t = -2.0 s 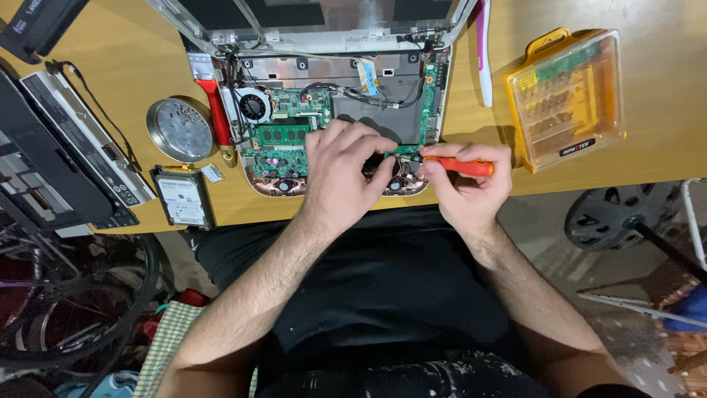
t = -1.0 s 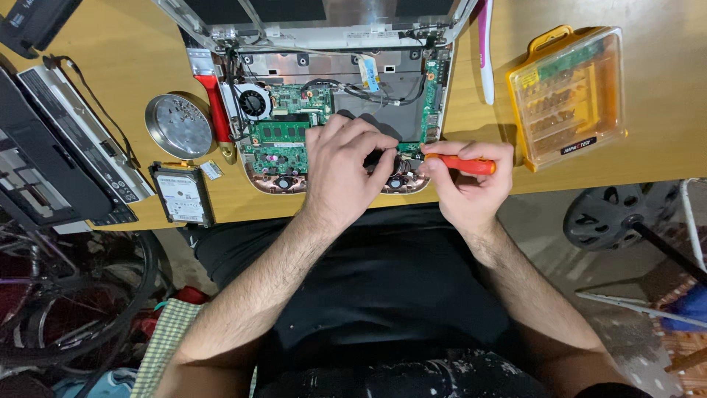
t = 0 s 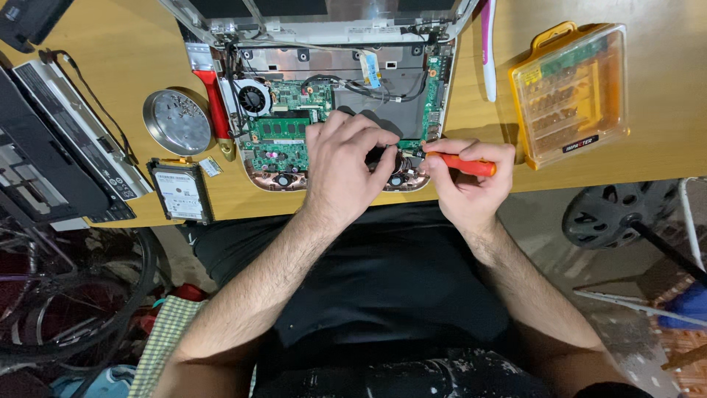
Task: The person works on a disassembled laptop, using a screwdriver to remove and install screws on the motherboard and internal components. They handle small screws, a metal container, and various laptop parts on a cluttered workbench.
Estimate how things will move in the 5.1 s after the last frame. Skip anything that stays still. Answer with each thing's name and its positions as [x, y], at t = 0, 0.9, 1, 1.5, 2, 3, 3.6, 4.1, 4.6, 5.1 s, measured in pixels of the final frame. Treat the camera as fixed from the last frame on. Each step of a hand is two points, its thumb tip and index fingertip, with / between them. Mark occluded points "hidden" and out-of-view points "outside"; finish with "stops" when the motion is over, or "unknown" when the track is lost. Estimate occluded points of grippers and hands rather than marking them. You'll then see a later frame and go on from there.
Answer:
left hand: [393, 147]/[393, 144] [392, 148]/[394, 143] [392, 148]/[395, 142] [387, 148]/[393, 141] [390, 147]/[392, 143] [393, 145]/[393, 141] [391, 168]/[390, 160] [391, 141]/[392, 140] stops

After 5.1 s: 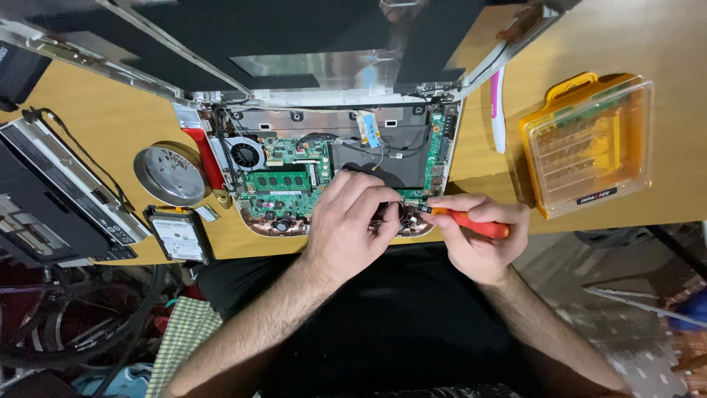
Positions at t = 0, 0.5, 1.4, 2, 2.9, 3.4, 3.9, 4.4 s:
right hand: [435, 217]/[471, 217] [431, 216]/[470, 214] [446, 221]/[470, 225] [441, 206]/[438, 207] [432, 203]/[431, 211] stops

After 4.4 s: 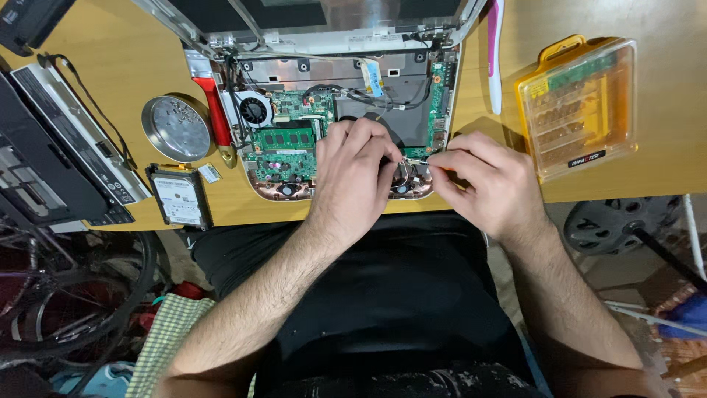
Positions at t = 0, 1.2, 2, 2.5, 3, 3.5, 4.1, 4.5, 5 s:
red-orange screwdriver: [455, 170] [456, 188] [450, 177] [445, 174] stops
right hand: [433, 157]/[431, 166] [437, 182]/[440, 182] [437, 168]/[438, 168] [434, 165]/[433, 173] [431, 170]/[430, 177] [432, 168]/[429, 176] [431, 165]/[429, 169] stops

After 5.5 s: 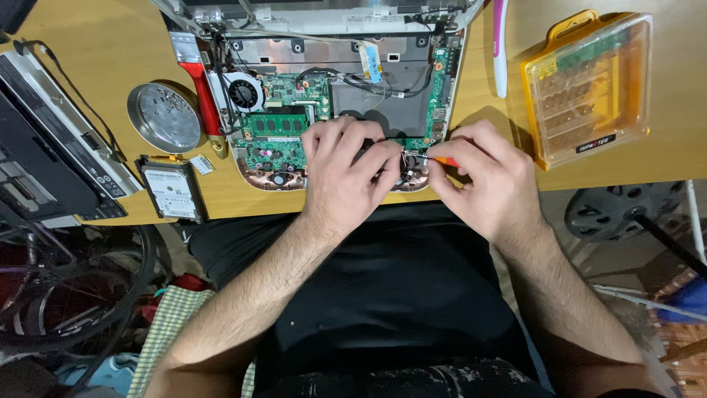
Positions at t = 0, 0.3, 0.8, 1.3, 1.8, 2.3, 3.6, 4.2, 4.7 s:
red-orange screwdriver: [450, 161] [452, 160] [448, 160] [448, 160] [451, 161] [451, 162] [448, 160] [469, 164] [469, 158]
left hand: [393, 145]/[390, 155] [393, 143]/[390, 156] [392, 145]/[391, 153] [392, 145]/[394, 143] [393, 142]/[396, 142] [393, 146]/[396, 143] [393, 143]/[394, 141] [395, 180]/[406, 162] [401, 186]/[403, 170]
right hand: [437, 153]/[434, 156] [441, 150]/[438, 156] [439, 149]/[434, 155] [438, 150]/[435, 155] [439, 148]/[432, 155] [439, 150]/[433, 156] [438, 149]/[432, 153] [457, 152]/[454, 149] [459, 150]/[461, 147]

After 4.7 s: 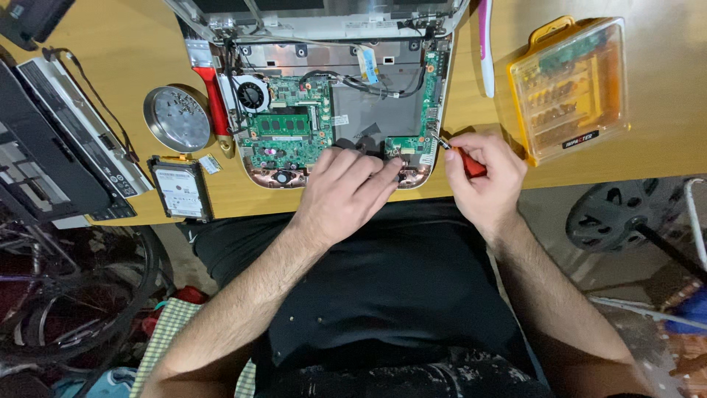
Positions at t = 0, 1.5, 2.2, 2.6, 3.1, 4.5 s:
red-orange screwdriver: [461, 156] [470, 146] [472, 159] [465, 150] [449, 155] [445, 163]
left hand: [397, 181]/[399, 166] [395, 161]/[385, 161] [398, 159]/[384, 160] [390, 151]/[385, 155] stops
right hand: [451, 148]/[453, 145] [460, 146]/[462, 135] [466, 153]/[461, 142] [455, 144]/[469, 136] [443, 150]/[457, 146] [424, 157]/[448, 157]

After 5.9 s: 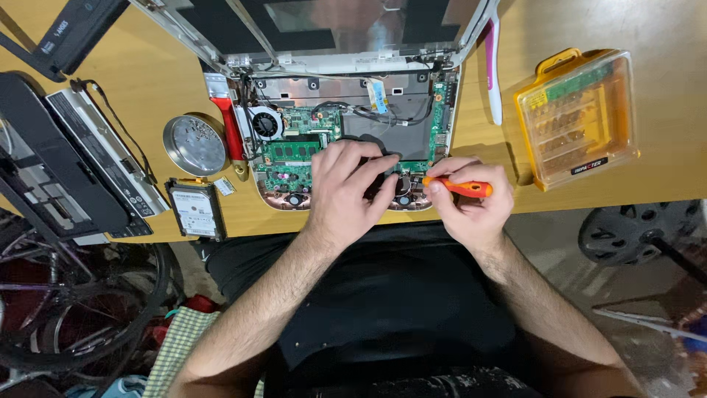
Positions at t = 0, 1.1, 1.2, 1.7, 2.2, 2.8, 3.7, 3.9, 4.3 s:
red-orange screwdriver: [452, 187] [454, 185] [458, 181] [475, 232] [379, 301] [353, 295] [369, 242] [368, 245] [461, 199]
left hand: [393, 174]/[395, 163] [393, 173]/[397, 164] [390, 174]/[396, 164] [365, 239]/[369, 234] [333, 302]/[335, 305] [303, 299]/[309, 302] [167, 204]/[171, 192] [146, 183]/[148, 179] [121, 180]/[120, 177]
right hand: [431, 180]/[455, 180] [433, 178]/[456, 180] [442, 177]/[465, 173] [455, 230]/[482, 224] [366, 305]/[378, 310] [344, 297]/[335, 287] [372, 252]/[372, 238] [370, 255]/[370, 246] [453, 201]/[467, 196]

